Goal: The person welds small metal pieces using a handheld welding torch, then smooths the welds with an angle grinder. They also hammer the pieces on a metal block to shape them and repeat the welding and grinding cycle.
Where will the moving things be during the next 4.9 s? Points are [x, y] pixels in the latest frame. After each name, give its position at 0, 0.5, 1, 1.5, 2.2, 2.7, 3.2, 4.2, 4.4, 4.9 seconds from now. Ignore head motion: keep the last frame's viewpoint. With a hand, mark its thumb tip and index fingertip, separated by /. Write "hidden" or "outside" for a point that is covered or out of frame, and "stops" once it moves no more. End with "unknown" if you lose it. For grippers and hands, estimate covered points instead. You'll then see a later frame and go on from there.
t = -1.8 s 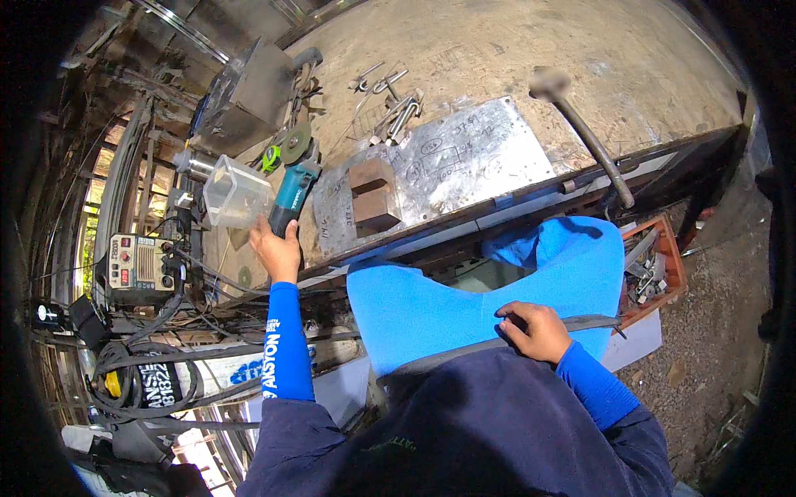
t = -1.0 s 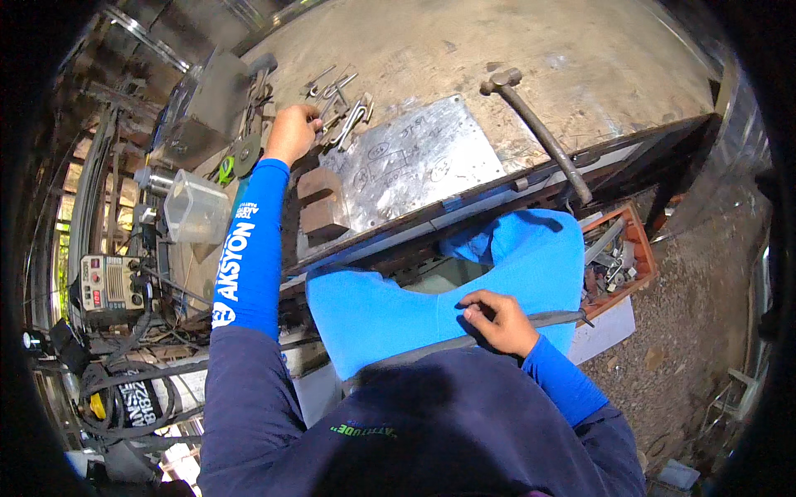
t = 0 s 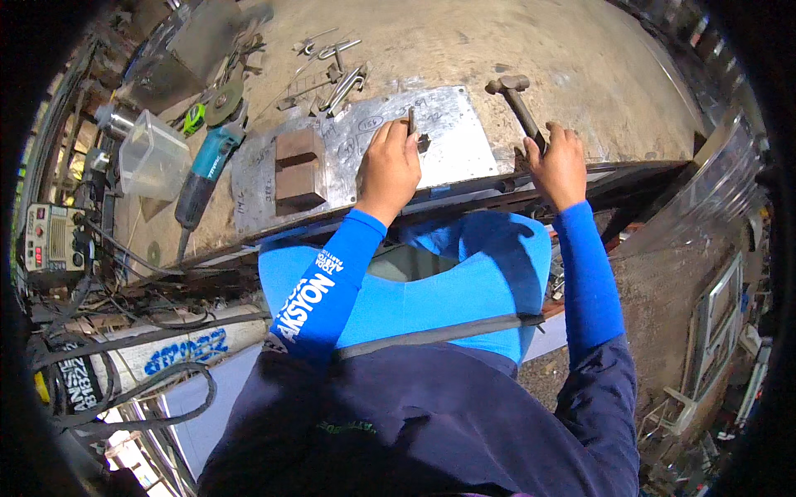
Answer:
ball-peen hammer: [532, 129] [540, 119] [495, 123] [516, 88] [498, 135] [500, 137] [531, 134] stops
small bent metal rod: [412, 122] [430, 121] [434, 124] [436, 121] [434, 121] [434, 121] [439, 123] [279, 202] [266, 183] [281, 182]
left hand: [416, 137]/[412, 134] [430, 141]/[423, 135] [433, 141]/[426, 135] [432, 144]/[426, 137] [432, 146]/[427, 137] [433, 146]/[427, 135] [429, 149]/[427, 135] [269, 210]/[263, 202] [255, 199]/[253, 193] [273, 196]/[270, 187]
right hand: [532, 142]/[548, 128] [548, 133]/[538, 122] [517, 149]/[501, 106] [531, 138]/[518, 87] [524, 169]/[509, 124] [525, 167]/[510, 122] [535, 162]/[531, 127] [570, 307]/[566, 314] [556, 305]/[536, 320] [579, 291]/[574, 286]

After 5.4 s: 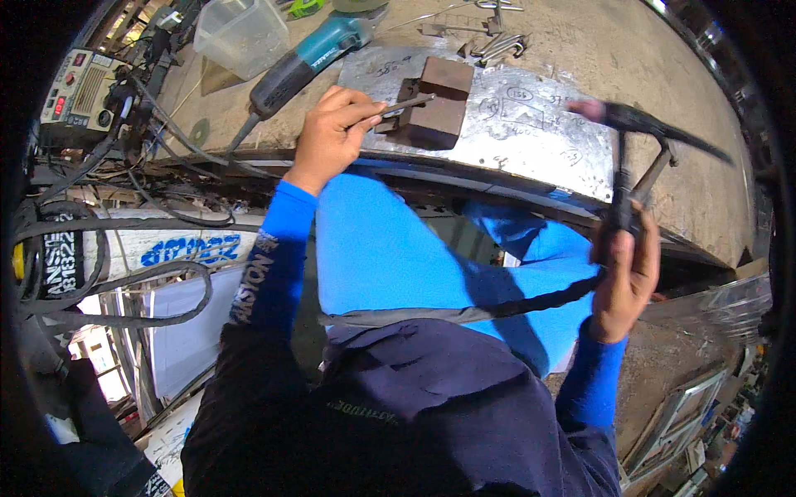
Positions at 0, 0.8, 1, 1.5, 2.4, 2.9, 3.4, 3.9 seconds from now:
black welding torch with pink nozzle: [619, 193] [543, 155] [538, 149] [499, 144] [498, 143] [499, 145] [503, 139] [505, 137]
right hand: [624, 235]/[630, 205] [564, 217]/[585, 157] [554, 212]/[566, 154] [519, 197]/[537, 144] [515, 198]/[527, 145] [514, 202]/[530, 153] [523, 192]/[538, 139] [525, 189]/[537, 135]

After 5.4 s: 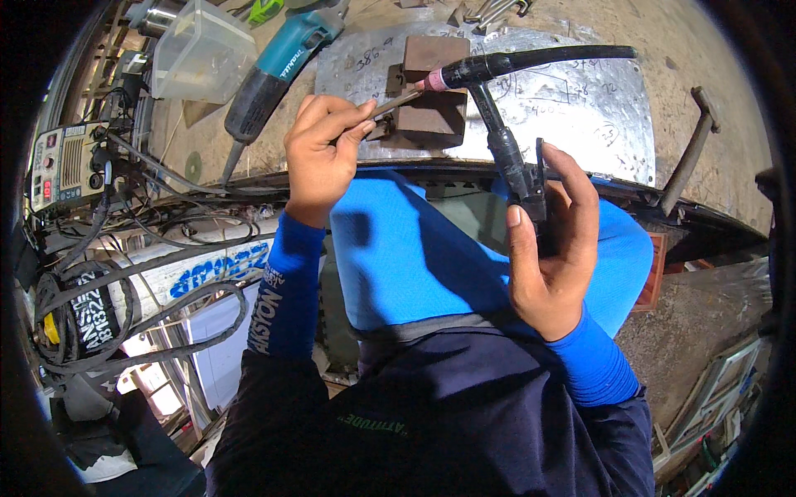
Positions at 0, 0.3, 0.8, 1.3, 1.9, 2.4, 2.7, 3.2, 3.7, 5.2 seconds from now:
ball-peen hammer: [692, 154] [692, 154] [692, 154] [692, 154] [692, 154] [692, 154] [688, 146] [601, 149] [470, 112] [559, 121]
small bent metal rod: [393, 104] [393, 105] [391, 106] [394, 104] [381, 107] [359, 112] [376, 108] [391, 114] stops
black welding torch with pink nozzle: [501, 142] [503, 142] [505, 142] [515, 138] [675, 313] hidden hidden hidden hidden hidden
left hand: [370, 122]/[375, 106] [371, 122]/[375, 106] [372, 122]/[374, 107] [371, 121]/[375, 105] [364, 125]/[369, 107] [338, 127]/[338, 111] [356, 125]/[356, 111] [360, 118]/[364, 108] [364, 124]/[365, 116] [368, 119]/[360, 118]
right hand: [517, 213]/[547, 150] [519, 213]/[547, 152] [522, 212]/[549, 151] [530, 207]/[562, 148] [670, 317]/[665, 312] [681, 249]/[691, 239] [678, 116]/[689, 135] [633, 217]/[640, 154] [555, 189]/[516, 116] [570, 192]/[579, 123]

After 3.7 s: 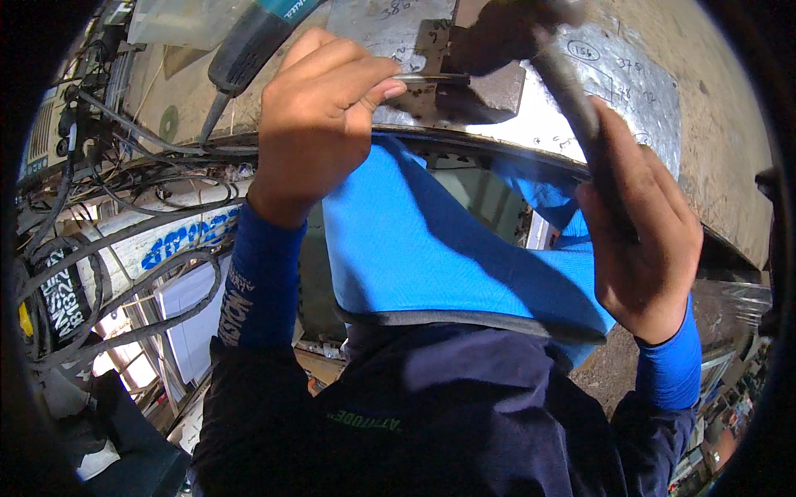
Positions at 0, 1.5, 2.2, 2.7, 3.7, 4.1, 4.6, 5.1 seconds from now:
ball-peen hammer: [575, 102] [655, 143] [587, 112] [580, 115] [577, 103] [561, 107] [593, 104] [702, 172]
small bent metal rod: [425, 78] [422, 75] [410, 71] [413, 73] [400, 81] [402, 73] stops
left hand: [388, 81]/[392, 71] [394, 75]/[379, 74] [380, 69]/[359, 73] [384, 70]/[362, 80] [401, 72]/[374, 107] [398, 64]/[371, 103] [397, 62]/[373, 105] [406, 78]/[402, 98]
right hand: [599, 195]/[585, 112] [612, 202]/[638, 134] [581, 199]/[593, 110] [576, 196]/[580, 108] [576, 186]/[590, 94] [565, 192]/[572, 105] [570, 188]/[579, 103] [654, 204]/[680, 165]

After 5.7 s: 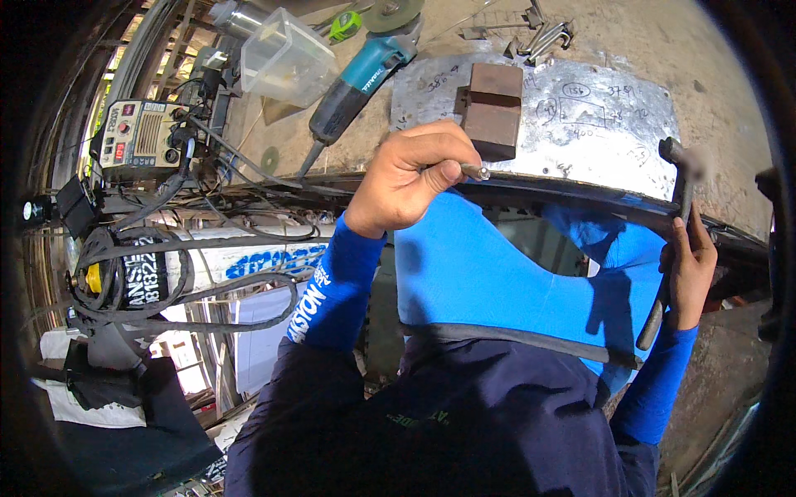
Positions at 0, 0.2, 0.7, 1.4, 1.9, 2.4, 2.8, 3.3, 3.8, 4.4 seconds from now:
ball-peen hammer: [682, 217] [680, 221] [679, 206] [535, 127] [534, 114] [549, 111] [537, 123] [529, 118] [549, 116] [533, 131]
small bent metal rod: [468, 170] [465, 179] [445, 135] [465, 131] [466, 131] [467, 128] stops
left hand: [466, 173]/[473, 172] [467, 186]/[473, 183] [437, 142]/[426, 151] [451, 131]/[445, 142] [454, 132]/[437, 146] [456, 128]/[437, 151] [456, 122]/[434, 153] [457, 122]/[436, 152] [457, 120]/[436, 153] [452, 117]/[432, 149]
right hand: [676, 219]/[684, 199] [674, 221]/[683, 202] [668, 218]/[680, 187] [579, 194]/[550, 132] [583, 185]/[556, 124] [592, 184]/[576, 119] [573, 189]/[548, 129] [571, 190]/[548, 123] [582, 185]/[571, 123] [562, 196]/[546, 138]

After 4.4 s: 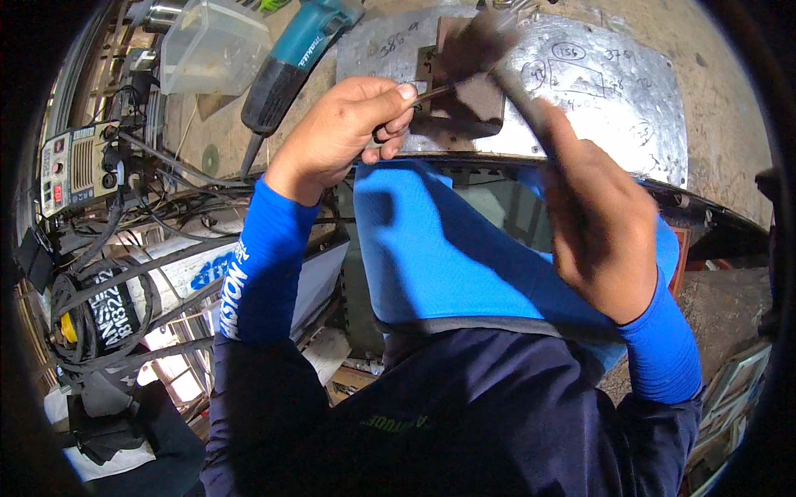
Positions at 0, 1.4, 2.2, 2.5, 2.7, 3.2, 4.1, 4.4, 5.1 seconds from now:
ball-peen hammer: [529, 109] [694, 131] [694, 153] stops
small bent metal rod: [424, 97] [403, 104] [400, 92] [412, 87] [407, 90] [416, 87] [417, 95] [411, 98] [409, 102]
black welding torch with pink nozzle: hidden hidden hidden [673, 322] [737, 335] [619, 141] [596, 134] [561, 159] [538, 125]
left hand: [411, 88]/[387, 131] [397, 110]/[397, 113] [382, 108]/[385, 87] [388, 106]/[391, 84] [384, 107]/[393, 81] [382, 105]/[392, 85] [385, 113]/[387, 97] stops
right hand: [558, 185]/[539, 113] [701, 137]/[704, 118] [641, 309]/[628, 300] [674, 320]/[670, 315] [722, 338]/[729, 319] [637, 208]/[681, 126] [596, 199]/[646, 145] [564, 213]/[604, 162] [560, 188]/[586, 119]

